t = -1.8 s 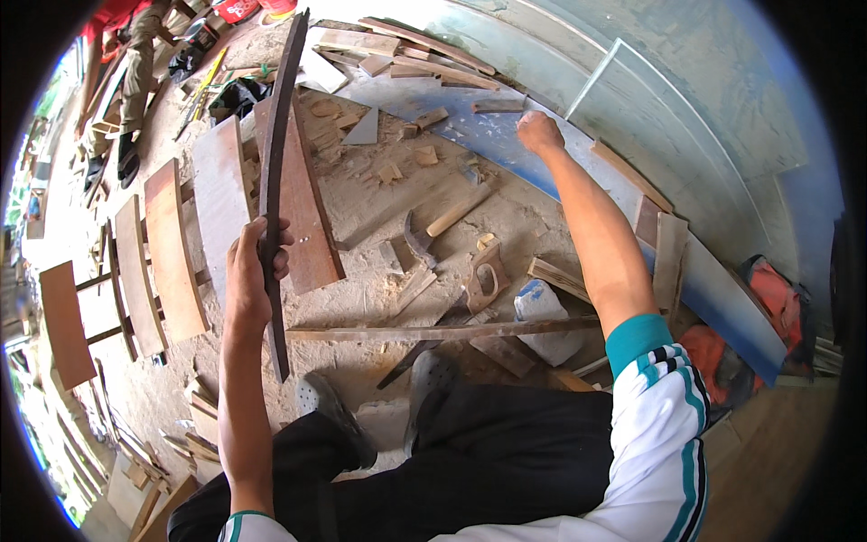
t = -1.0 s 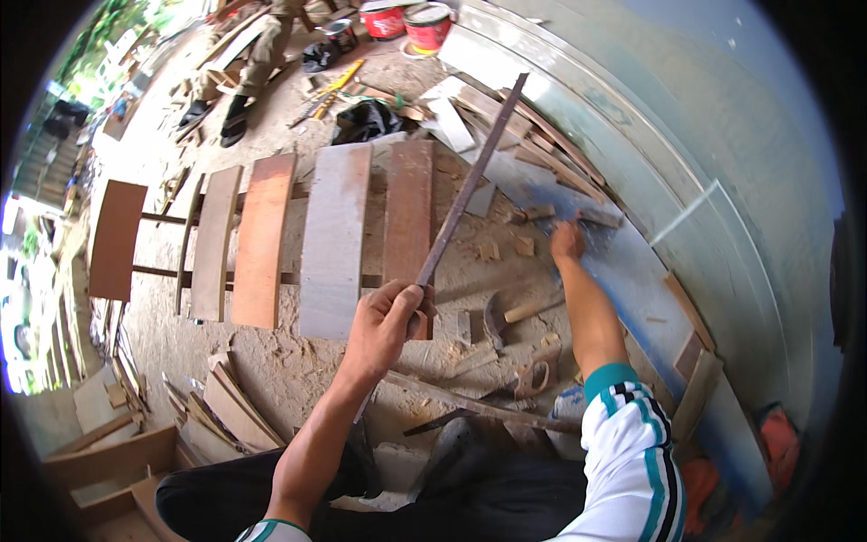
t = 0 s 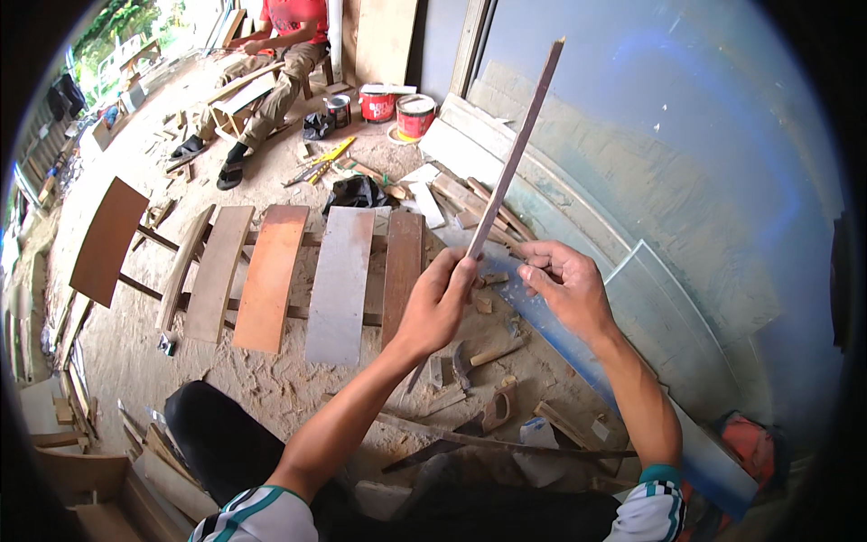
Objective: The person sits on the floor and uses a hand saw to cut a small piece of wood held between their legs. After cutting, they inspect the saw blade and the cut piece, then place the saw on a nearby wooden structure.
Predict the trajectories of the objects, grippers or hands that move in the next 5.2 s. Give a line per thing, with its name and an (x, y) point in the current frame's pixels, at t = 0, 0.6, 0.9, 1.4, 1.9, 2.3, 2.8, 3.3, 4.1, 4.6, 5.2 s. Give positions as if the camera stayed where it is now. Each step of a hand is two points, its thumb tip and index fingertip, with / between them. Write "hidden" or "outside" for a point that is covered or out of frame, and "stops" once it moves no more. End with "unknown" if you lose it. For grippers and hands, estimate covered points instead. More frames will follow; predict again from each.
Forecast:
short dark wooden strip: (478, 244) (432, 236) (438, 237) (438, 250) (422, 249) (421, 245) (420, 254) (410, 252) (415, 240) (410, 245) (402, 238)
small metal nail: hidden (432, 262) (429, 268) (431, 269) (415, 269) (417, 263) (415, 267) (411, 266) (407, 260) stops
left hand: (469, 260)/(481, 262) (419, 264)/(435, 264) (420, 267)/(438, 266) (426, 275)/(438, 264) (413, 273)/(417, 257) (407, 267)/(428, 266) (414, 274)/(421, 262) (407, 270)/(402, 250) (403, 264)/(423, 259) (404, 272)/(406, 251) (394, 261)/(415, 252)
right hand: (526, 269)/(523, 262) (443, 268)/(445, 259) (441, 279)/(444, 267) (443, 283)/(445, 273) (428, 283)/(430, 274) (429, 276)/(427, 272) (428, 277)/(429, 274) (421, 273)/(419, 274) (419, 268)/(415, 270) (416, 268)/(414, 276) (413, 265)/(406, 269)

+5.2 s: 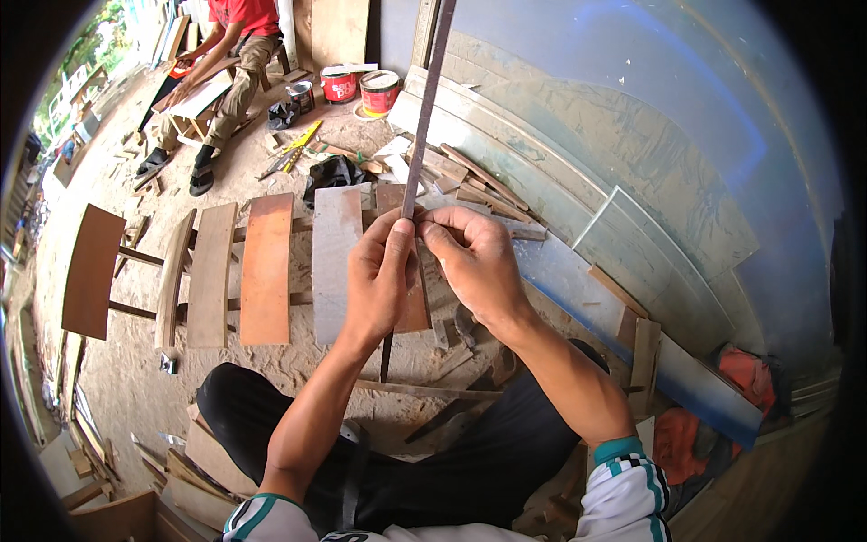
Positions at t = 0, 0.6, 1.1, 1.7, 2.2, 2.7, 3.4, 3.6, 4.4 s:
short dark wooden strip: (410, 203) (416, 208) (409, 205) (405, 201) (408, 206) (406, 214) (424, 220) (469, 233) (456, 312)
left hand: (408, 225)/(423, 216) (409, 227)/(422, 214) (407, 231)/(407, 214) (397, 222)/(420, 218) (406, 228)/(413, 213) (408, 234)/(399, 214) (412, 224)/(438, 227) (481, 221)/(485, 235) (457, 326)/(450, 329)
right hand: (427, 227)/(418, 232) (428, 226)/(423, 233) (424, 225)/(420, 230) (420, 217)/(415, 224) (418, 224)/(416, 231) (420, 226)/(418, 233) (500, 204)/(506, 215) (542, 236)/(556, 244) (493, 341)/(493, 336)

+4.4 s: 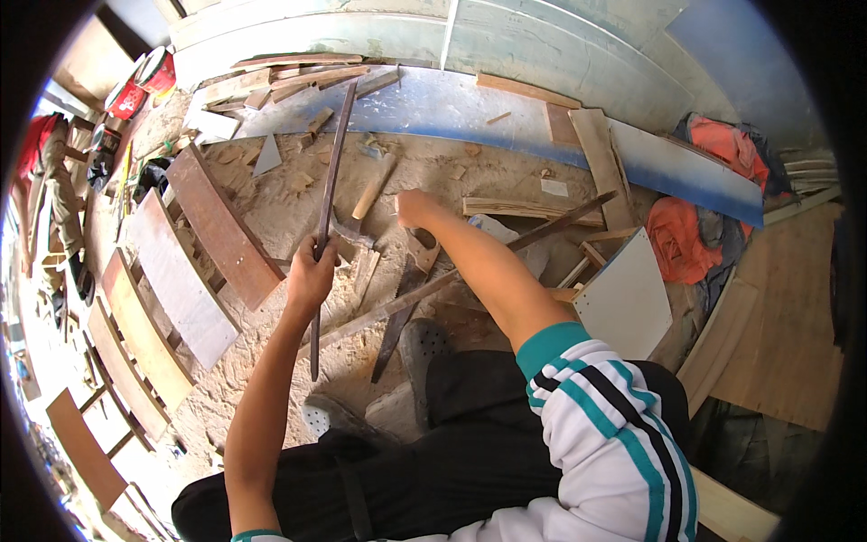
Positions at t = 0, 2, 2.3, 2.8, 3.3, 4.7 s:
short dark wooden strip: (324, 228) (472, 530) (493, 530) (458, 482) (409, 515) outside
long brown wooden strip: (458, 274) (458, 274) (458, 274) (458, 274) (349, 303) hidden
left hand: (333, 244)/(331, 249) (486, 535)/(476, 532) (506, 533)/(497, 529) (469, 487)/(462, 484) (417, 516)/(422, 519) outside
right hand: (406, 219)/(406, 212) (552, 329)/(554, 315) (492, 354)/(498, 335) (437, 294)/(418, 268) (365, 307)/(352, 298) outside

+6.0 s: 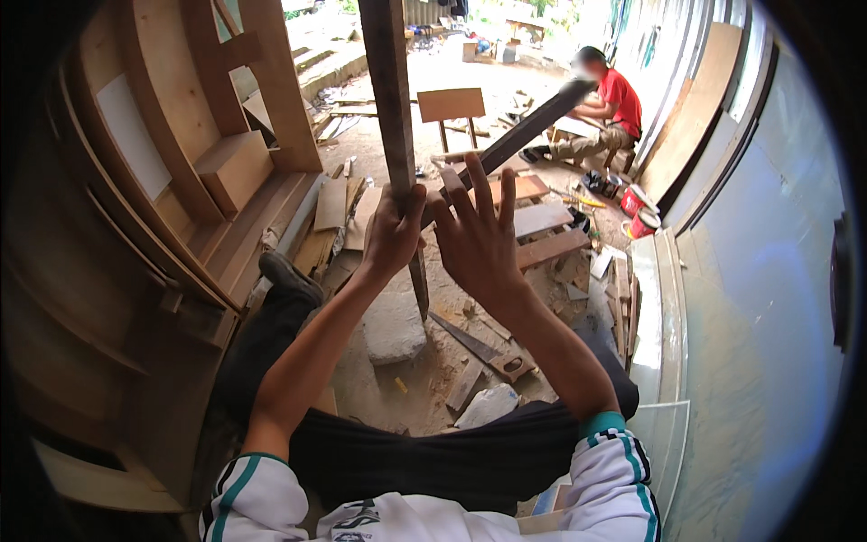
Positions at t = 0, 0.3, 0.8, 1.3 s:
short dark wooden strip: (490, 160) (528, 188) (537, 247) (494, 219)
long brown wooden strip: (402, 183) (420, 166) (311, 145) (261, 153)
left hand: (422, 188)/(417, 194) (435, 155)/(432, 168) (297, 75)/(301, 93) (245, 89)/(252, 96)
right hand: (434, 222)/(438, 199) (484, 196)/(483, 196) (522, 256)/(530, 245) (497, 244)/(496, 204)

